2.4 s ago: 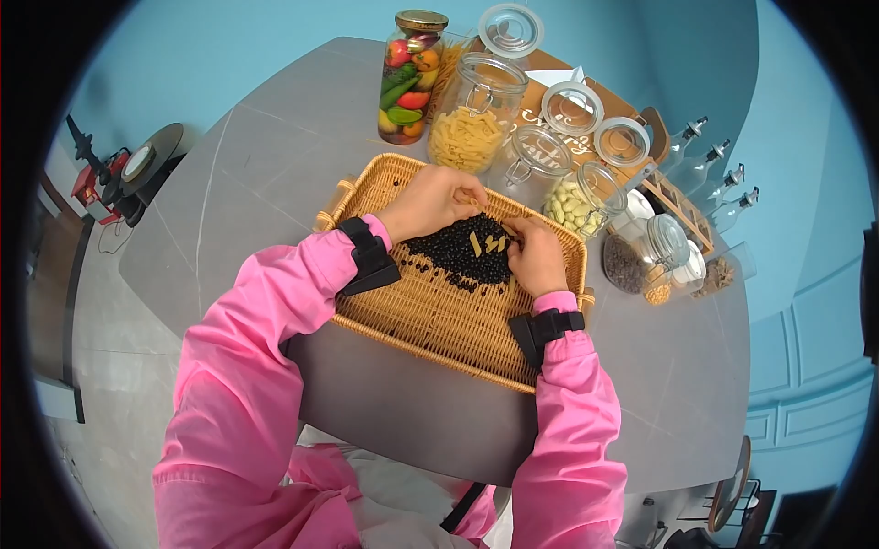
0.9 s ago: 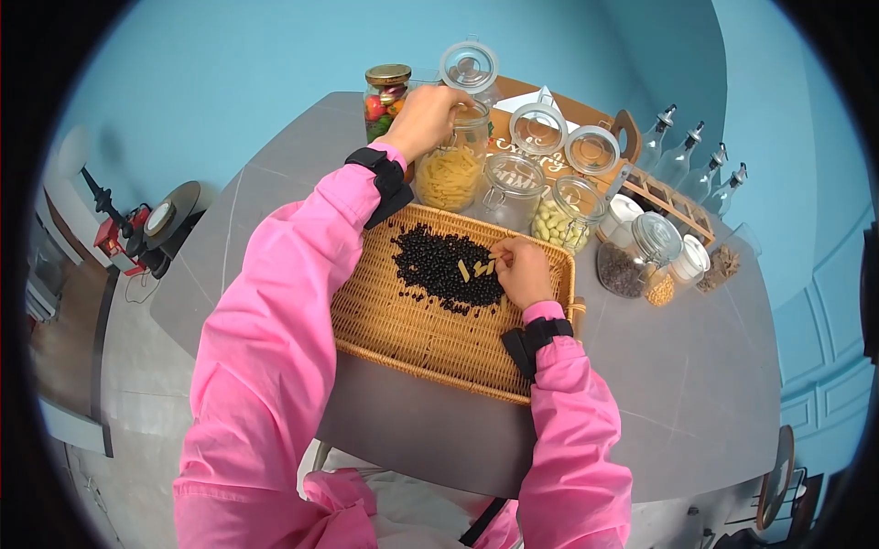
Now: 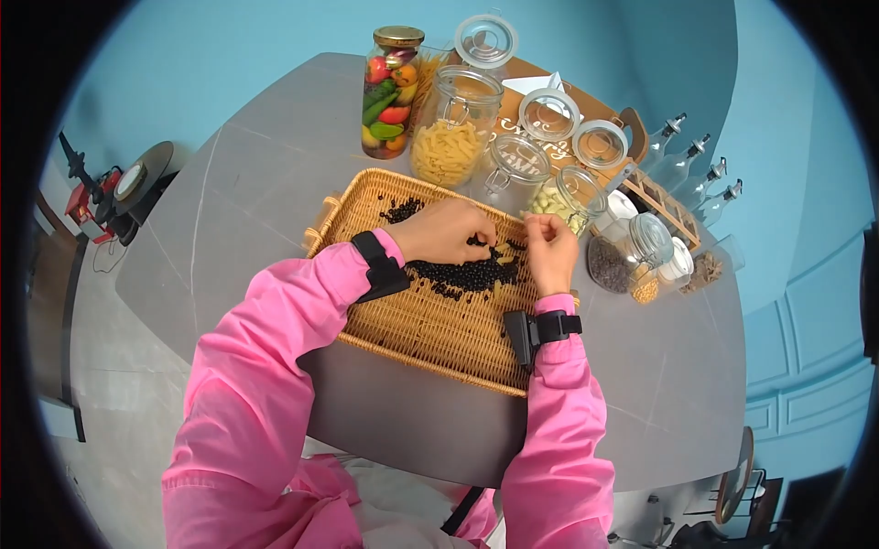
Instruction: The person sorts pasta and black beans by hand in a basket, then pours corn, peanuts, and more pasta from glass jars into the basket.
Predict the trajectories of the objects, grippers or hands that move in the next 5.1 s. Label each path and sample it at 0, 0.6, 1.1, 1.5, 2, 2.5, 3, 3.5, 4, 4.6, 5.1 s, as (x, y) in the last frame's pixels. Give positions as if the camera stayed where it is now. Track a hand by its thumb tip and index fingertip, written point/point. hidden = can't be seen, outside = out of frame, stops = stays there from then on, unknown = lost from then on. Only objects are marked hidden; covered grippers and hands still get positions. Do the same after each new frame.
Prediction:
yellow penne piece: (505, 258) (505, 258) (498, 253) (496, 249) (497, 228) (492, 224) (507, 217) (499, 200) (477, 186) (464, 191) (453, 189)
left hand: (480, 247)/(485, 239) (471, 249)/(483, 248) (472, 236)/(478, 230) (473, 228)/(476, 223) (472, 220)/(477, 211) (487, 231)/(491, 218) (491, 220)/(499, 212) (486, 203)/(491, 193) (483, 194)/(488, 185) stops
right hand: (527, 217)/(527, 223) (526, 233)/(526, 226) (509, 263)/(507, 245) (507, 258)/(510, 249) (506, 239)/(508, 232) (504, 234)/(505, 223) (507, 239)/(507, 242) (494, 235)/(500, 247) (454, 240)/(467, 238) (527, 226)/(524, 243) (487, 289)/(506, 287)

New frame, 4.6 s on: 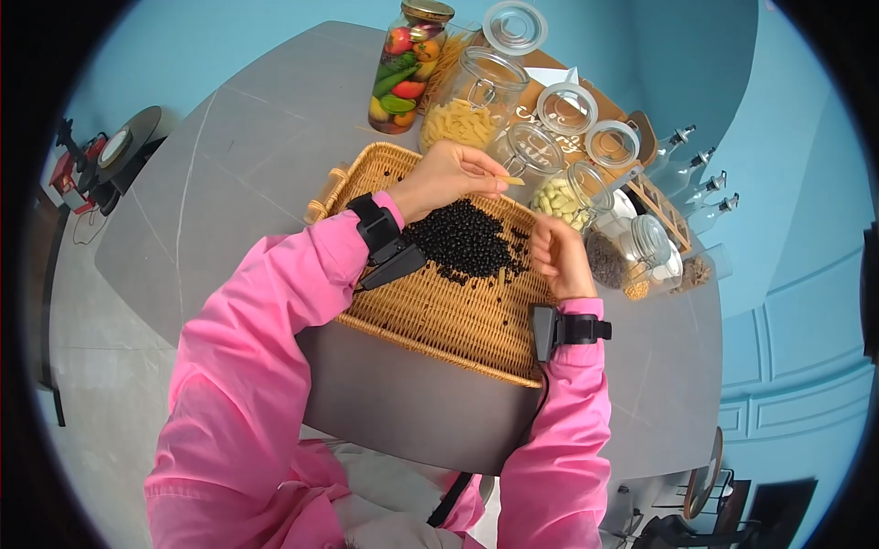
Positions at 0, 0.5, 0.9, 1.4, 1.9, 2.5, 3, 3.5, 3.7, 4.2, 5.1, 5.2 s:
yellow penne piece: (511, 180) (507, 177) (506, 178) (507, 181) (523, 72) hidden hidden hidden hidden hidden hidden hidden
small bunch of penne: hidden hidden hidden hidden hidden hidden (490, 210) (485, 214) (471, 185) (457, 159) (500, 59) hidden
left hand: (503, 185)/(506, 179) (500, 183)/(503, 177) (499, 183)/(503, 178) (496, 183)/(497, 176) (507, 64)/(509, 56) (536, 120)/(544, 108) (483, 185)/(507, 204) (483, 191)/(499, 205) (473, 172)/(484, 173) (455, 149)/(465, 148) (502, 57)/(511, 59) (493, 62)/(504, 65)
right hand: (544, 217)/(538, 234) (494, 276)/(511, 276) (504, 254)/(515, 262) (481, 212)/(492, 223) (470, 230)/(480, 238) (491, 210)/(498, 219) (487, 209)/(499, 210) (542, 198)/(524, 198) (490, 215)/(492, 211) (420, 256)/(424, 214) (427, 257)/(433, 214) (428, 257)/(433, 214)

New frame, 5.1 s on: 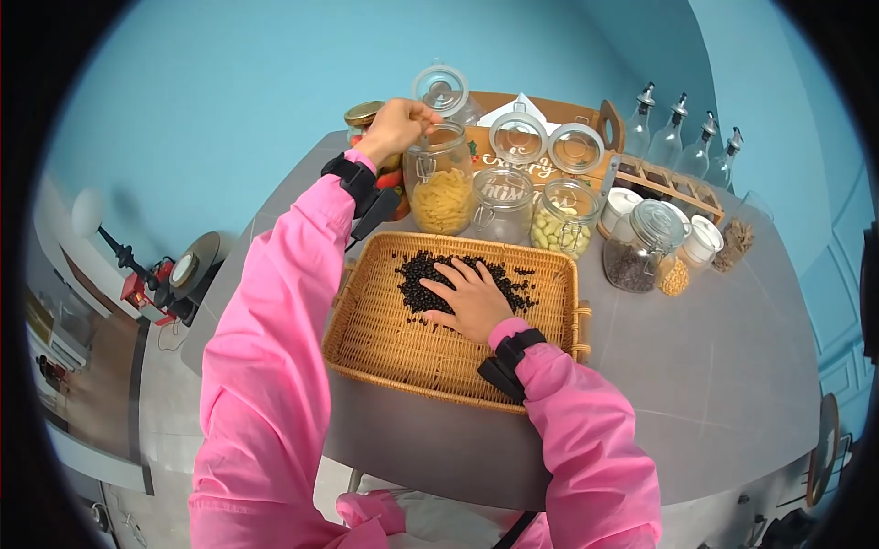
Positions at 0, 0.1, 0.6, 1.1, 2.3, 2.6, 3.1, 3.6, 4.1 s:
pile of black beans: (450, 284) (454, 283) (453, 284) (451, 284) (416, 289) (419, 288) (413, 284) (429, 283) (463, 286)
left hand: (426, 126)/(437, 123) (426, 134)/(438, 130) (432, 132)/(441, 126) (423, 131)/(432, 124) (393, 246)/(408, 241) (397, 245)/(408, 241) (399, 245)/(408, 243) stops

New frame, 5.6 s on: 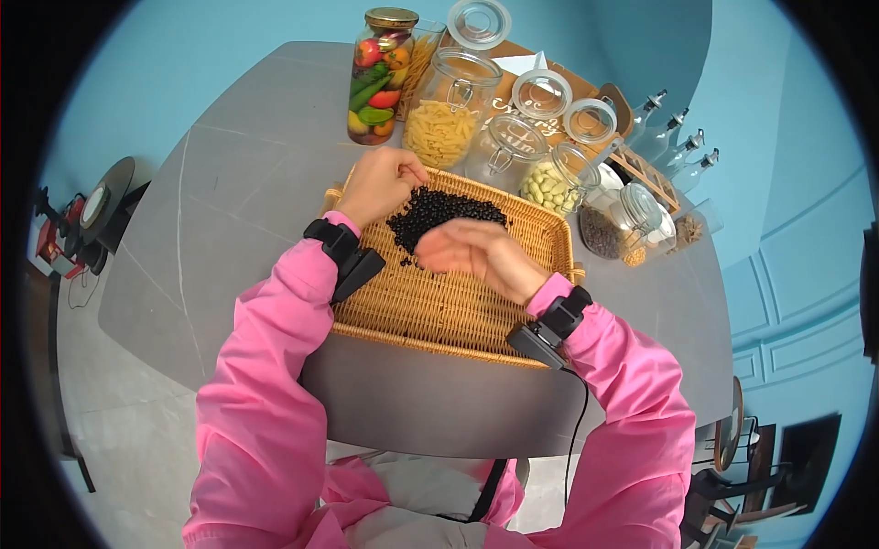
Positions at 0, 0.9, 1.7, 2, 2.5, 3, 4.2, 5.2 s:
pile of black beans: (445, 217) (427, 203) (454, 215) (458, 223) (456, 223) (463, 223) (460, 237) (456, 234)
left hand: (407, 175)/(416, 178) (398, 155)/(410, 152) (393, 161)/(407, 159) (383, 190)/(385, 179) (412, 225)/(410, 194) (435, 228)/(447, 190) (449, 204)/(457, 196) (429, 193)/(443, 190)
right hand: (451, 225)/(425, 239) (451, 197)/(407, 203) (451, 185)/(422, 179) (504, 250)/(513, 222) (477, 258)/(490, 222) (468, 240)/(483, 204) (467, 215)/(471, 200) (481, 211)/(474, 200)

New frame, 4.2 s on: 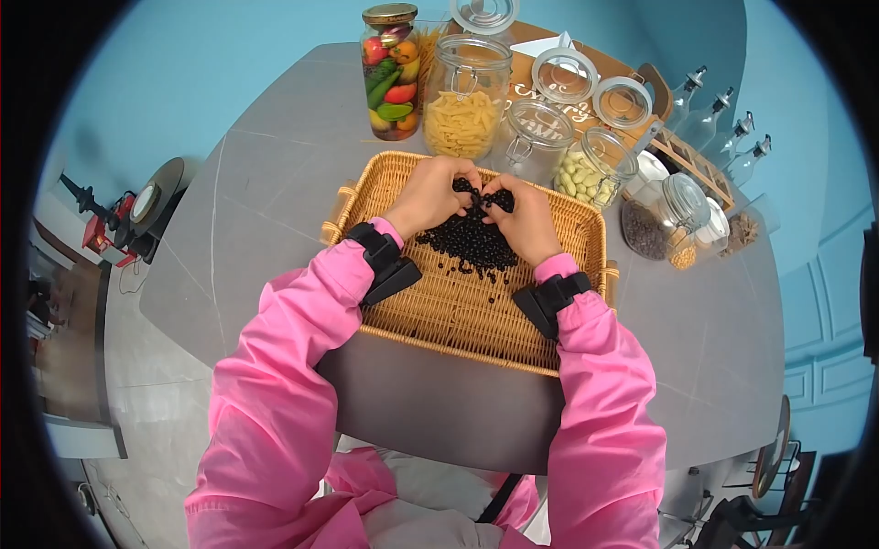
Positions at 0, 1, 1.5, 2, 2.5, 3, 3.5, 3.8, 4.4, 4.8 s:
pile of black beans: (474, 233) (466, 229) (475, 225) (469, 212) (475, 219) (478, 217) (482, 217) (477, 224) (474, 234) (474, 234)
left hand: (464, 198)/(472, 189) (439, 187)/(455, 183) (393, 234)/(402, 251) (398, 263)/(426, 283) (441, 242)/(468, 247) (438, 218)/(444, 186) (458, 239)/(459, 186) (465, 228)/(474, 190) (477, 219)/(479, 200) (481, 203)/(482, 192)
right hand: (485, 210)/(489, 193) (494, 204)/(487, 193) (490, 315)/(483, 321) (481, 236)/(457, 232) (503, 199)/(474, 200) (495, 245)/(528, 204) (482, 252)/(513, 198) (482, 231)/(493, 192) (486, 213)/(485, 196) (503, 187)/(491, 187)

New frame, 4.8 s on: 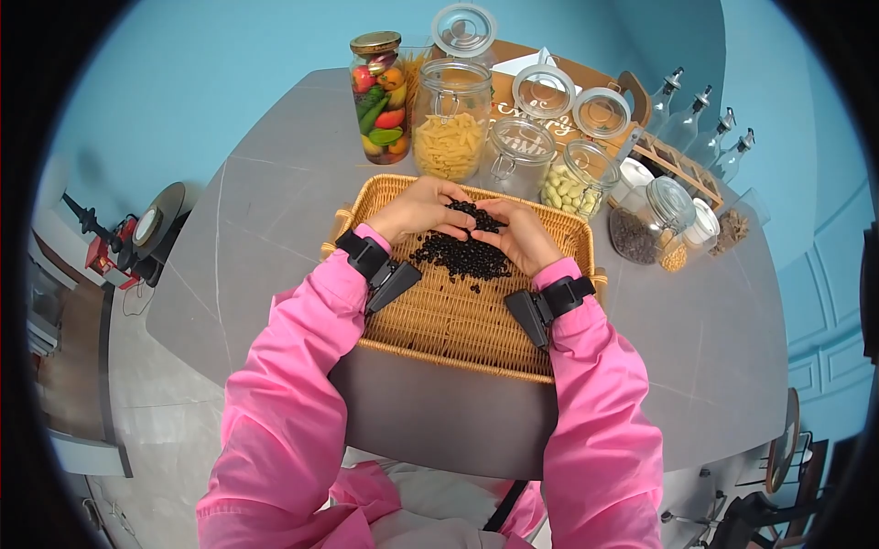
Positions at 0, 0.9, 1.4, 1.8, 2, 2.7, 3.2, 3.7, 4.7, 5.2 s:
handful of black beans: (463, 209) (454, 215) (447, 213) (438, 215) (439, 210) hidden hidden (509, 184) stops
handful of black beans: (485, 221) (490, 224) (503, 221) (509, 226) hidden hidden hidden hidden hidden hidden
left hand: (469, 220)/(470, 209) (473, 202)/(481, 204) (464, 192)/(466, 202) (462, 191)/(456, 206) (464, 183)/(453, 203) (540, 75)/(538, 100) (526, 89)/(525, 107) (536, 86)/(523, 112) (550, 124)/(541, 132) (428, 319)/(441, 308)
right hand: (489, 204)/(478, 204) (490, 201)/(481, 207) (500, 198)/(498, 210) (506, 193)/(503, 206) (515, 191)/(516, 213) (525, 188)/(527, 215) stops

